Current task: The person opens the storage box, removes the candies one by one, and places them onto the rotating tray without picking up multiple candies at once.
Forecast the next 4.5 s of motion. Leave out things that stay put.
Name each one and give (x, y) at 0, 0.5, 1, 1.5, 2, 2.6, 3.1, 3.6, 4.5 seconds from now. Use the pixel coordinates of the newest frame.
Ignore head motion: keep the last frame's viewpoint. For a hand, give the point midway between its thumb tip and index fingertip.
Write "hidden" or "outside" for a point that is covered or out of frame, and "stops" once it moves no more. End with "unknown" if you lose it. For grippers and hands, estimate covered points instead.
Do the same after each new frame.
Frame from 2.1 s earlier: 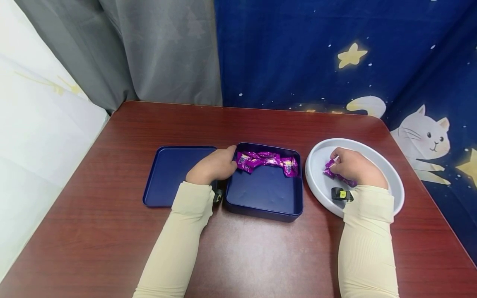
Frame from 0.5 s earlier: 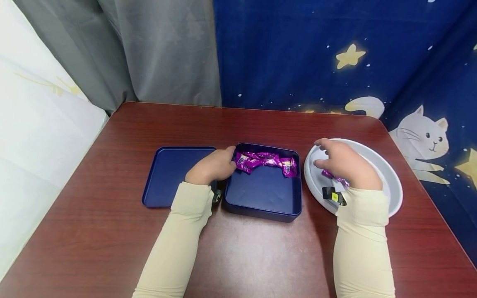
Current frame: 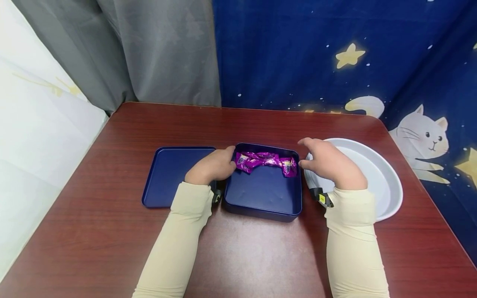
purple wrapped candy: (271, 161) (271, 161) (271, 161) (271, 161) (271, 161) (271, 161) (262, 161) (262, 168) (263, 173)
right hand: (296, 154) (278, 158) (267, 160) (262, 162) (260, 164) (257, 164) (258, 168) (263, 173) (260, 176)

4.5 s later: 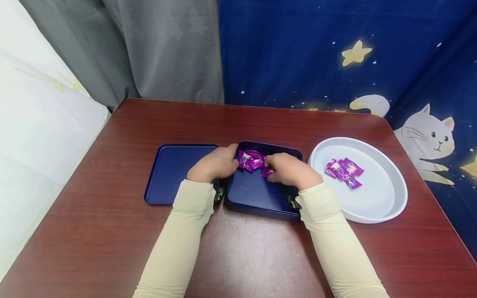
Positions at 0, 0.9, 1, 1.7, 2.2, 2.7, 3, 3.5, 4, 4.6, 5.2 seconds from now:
purple wrapped candy: (267, 172) (269, 174) (269, 174) (272, 169) (276, 166) (285, 165) (292, 163) (302, 160) (322, 156) (336, 160) (341, 164)
right hand: (263, 174) (266, 177) (266, 176) (269, 172) (273, 169) (282, 168) (288, 166) (301, 163) (317, 160) (332, 163) (339, 165)

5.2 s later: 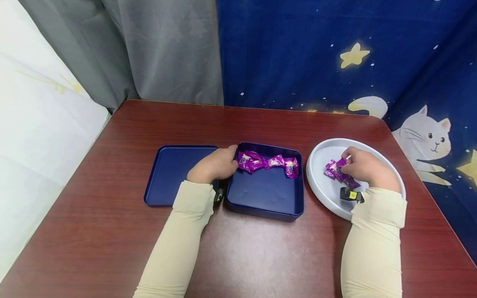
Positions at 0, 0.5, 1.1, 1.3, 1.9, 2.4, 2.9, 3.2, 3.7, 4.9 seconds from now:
purple wrapped candy: (340, 165) (329, 172) (330, 182) stops
right hand: (338, 166) (337, 167) (335, 164) (332, 163) (315, 158) (299, 158) (282, 159) (272, 162) (263, 164) (265, 172)

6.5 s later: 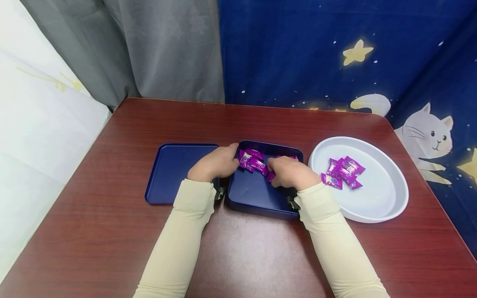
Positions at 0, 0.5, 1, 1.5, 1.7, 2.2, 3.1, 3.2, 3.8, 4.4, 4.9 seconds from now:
purple wrapped candy: (271, 175) (271, 174) (275, 170) (283, 168) (288, 168) (296, 165) (325, 159) (327, 158) (341, 161) (344, 164) (341, 169)
right hand: (267, 179) (267, 177) (272, 174) (278, 171) (283, 171) (290, 168) (319, 161) (321, 161) (335, 165) (337, 168) (336, 160)

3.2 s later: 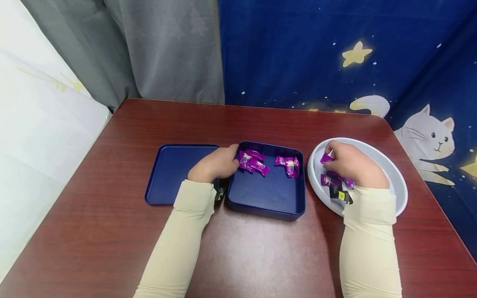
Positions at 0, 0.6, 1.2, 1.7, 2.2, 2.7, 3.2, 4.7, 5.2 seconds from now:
purple wrapped candy: (327, 157) (341, 161) (344, 164) (341, 169) stops
purple wrapped candy: (260, 167) (260, 167) (260, 167) (260, 167) (260, 167) (260, 167) (260, 167) (260, 169) (263, 176)
right hand: (321, 162) (335, 165) (337, 169) (336, 160) (324, 154) (299, 154) (277, 159) (254, 174) (262, 181)

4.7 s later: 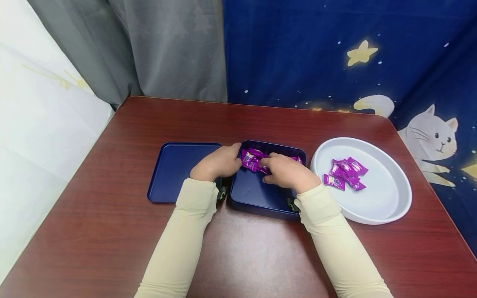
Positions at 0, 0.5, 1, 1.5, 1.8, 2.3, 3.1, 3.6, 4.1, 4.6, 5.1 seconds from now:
purple wrapped candy: (262, 169) (266, 176) (268, 175) (272, 172) (277, 168) (292, 165) (322, 157) (337, 158) (343, 161) (346, 162) (335, 167)
right hand: (257, 174) (265, 181) (264, 177) (268, 173) (273, 169) (287, 167) (317, 161) (332, 162) (340, 163) (341, 165) (340, 158)

